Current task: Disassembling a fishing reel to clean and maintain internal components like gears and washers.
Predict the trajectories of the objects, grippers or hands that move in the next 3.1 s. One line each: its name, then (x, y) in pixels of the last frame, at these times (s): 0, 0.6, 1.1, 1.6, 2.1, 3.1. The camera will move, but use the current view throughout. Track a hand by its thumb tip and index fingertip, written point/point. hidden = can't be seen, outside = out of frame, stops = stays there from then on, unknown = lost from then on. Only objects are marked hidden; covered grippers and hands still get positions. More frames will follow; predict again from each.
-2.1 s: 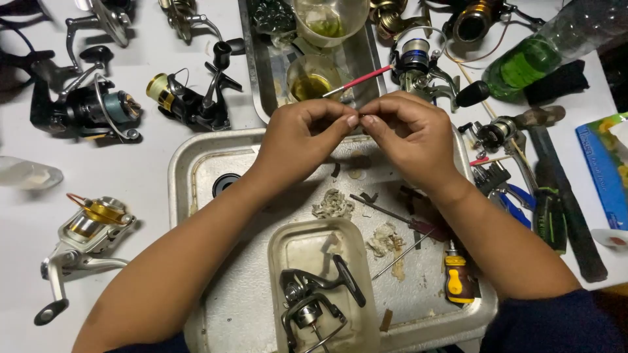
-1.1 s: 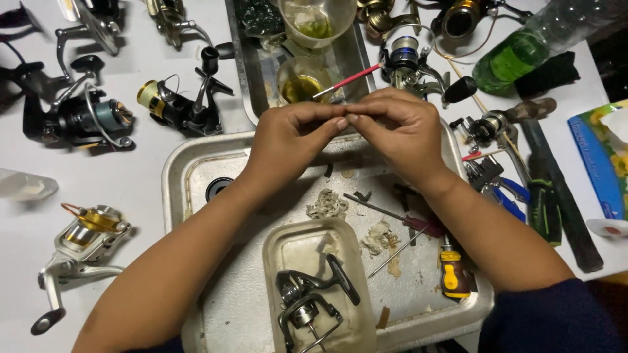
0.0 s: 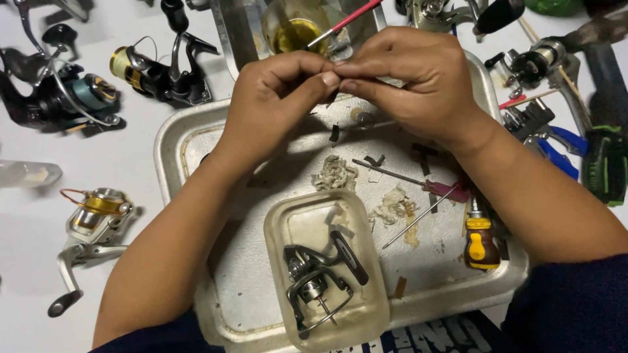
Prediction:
tiny metal reel part: (337, 76) (333, 72) (329, 65) hidden hidden hidden
left hand: (335, 77)/(340, 80) (333, 75)/(335, 85) (325, 69)/(325, 76) (284, 40)/(293, 59) (303, 51)/(316, 62) (331, 77)/(335, 79)
right hand: (336, 85)/(336, 64) (334, 84)/(332, 66) (347, 75)/(334, 63) (348, 109)/(339, 109) (358, 89)/(345, 104) (337, 78)/(334, 69)

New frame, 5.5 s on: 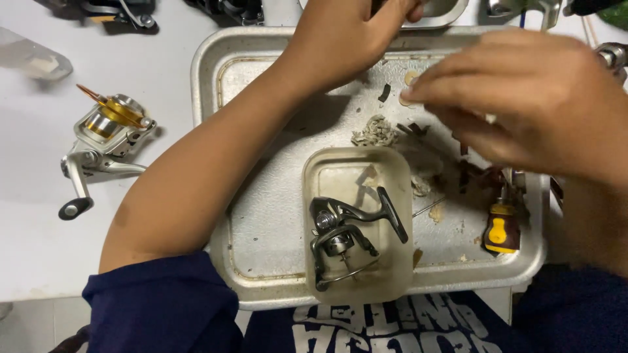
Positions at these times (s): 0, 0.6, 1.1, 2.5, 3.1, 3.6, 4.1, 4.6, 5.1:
dark grey spinning reel body without spool: (343, 228) (340, 228) (339, 231) (348, 202) (350, 197) stops
left hand: outside/(406, 22) outside/(390, 5) unknown
right hand: (422, 114)/(406, 104) (392, 219)/(368, 209) (390, 221)/(368, 216) (402, 202)/(382, 195) (546, 2)/outside outside outside (428, 3)/outside outside

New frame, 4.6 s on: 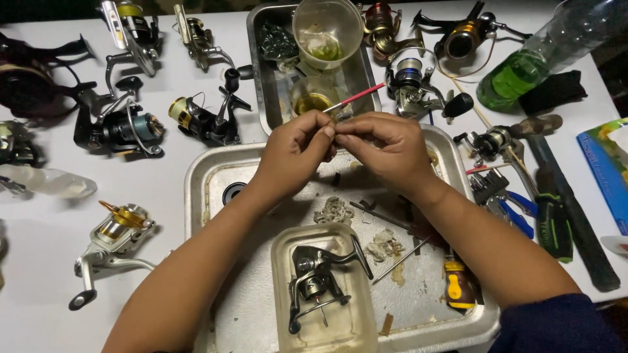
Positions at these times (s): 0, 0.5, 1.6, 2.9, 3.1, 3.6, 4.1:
tiny metal reel part: (334, 131) (341, 128) (348, 131) (344, 128) (346, 129) (348, 134) (351, 136)
left hand: (330, 129)/(338, 135) (335, 127)/(342, 129) (345, 131)/(344, 124) (339, 130)/(342, 124) (343, 130)/(346, 124) (346, 137)/(351, 128) (347, 139)/(351, 127)
right hand: (337, 135)/(335, 127) (344, 129)/(340, 123) (350, 130)/(350, 126) (346, 129)/(345, 124) (348, 131)/(349, 123) (348, 132)/(346, 124) (353, 130)/(345, 122)

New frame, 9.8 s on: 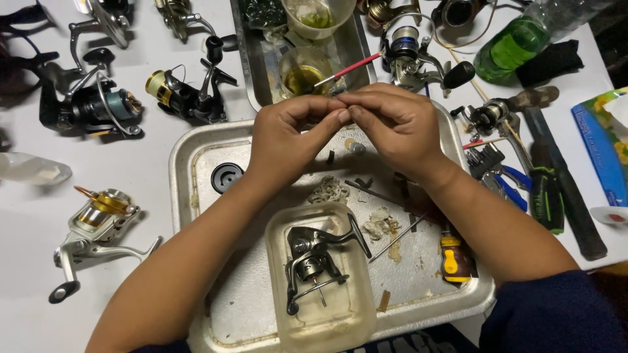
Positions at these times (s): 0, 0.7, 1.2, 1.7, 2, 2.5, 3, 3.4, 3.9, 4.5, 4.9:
left hand: (346, 113)/(345, 100) (347, 114)/(346, 103) (347, 115)/(346, 103) (347, 114)/(347, 103) (347, 113)/(346, 101) (347, 113)/(345, 102) (348, 112)/(346, 104) (336, 104)/(339, 101) (340, 106)/(342, 99) (346, 115)/(342, 103) (350, 123)/(345, 105)

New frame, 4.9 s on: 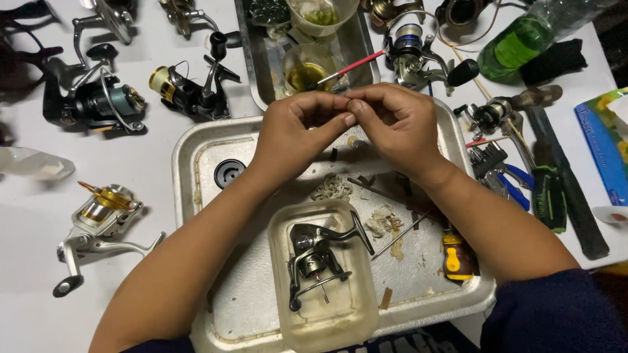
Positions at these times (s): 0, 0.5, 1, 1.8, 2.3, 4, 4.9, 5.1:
left hand: (353, 119)/(348, 102) (346, 117)/(350, 107) (339, 141)/(343, 138) (336, 101)/(345, 102) (336, 98)/(344, 93) (343, 108)/(348, 99) (352, 110)/(351, 110) (341, 105)/(339, 101)
right hand: (355, 99)/(347, 94) (352, 96)/(346, 95) (358, 95)/(356, 82) (349, 102)/(350, 91) (346, 100)/(350, 93) (370, 118)/(353, 117) (397, 135)/(384, 101) (456, 209)/(463, 220)

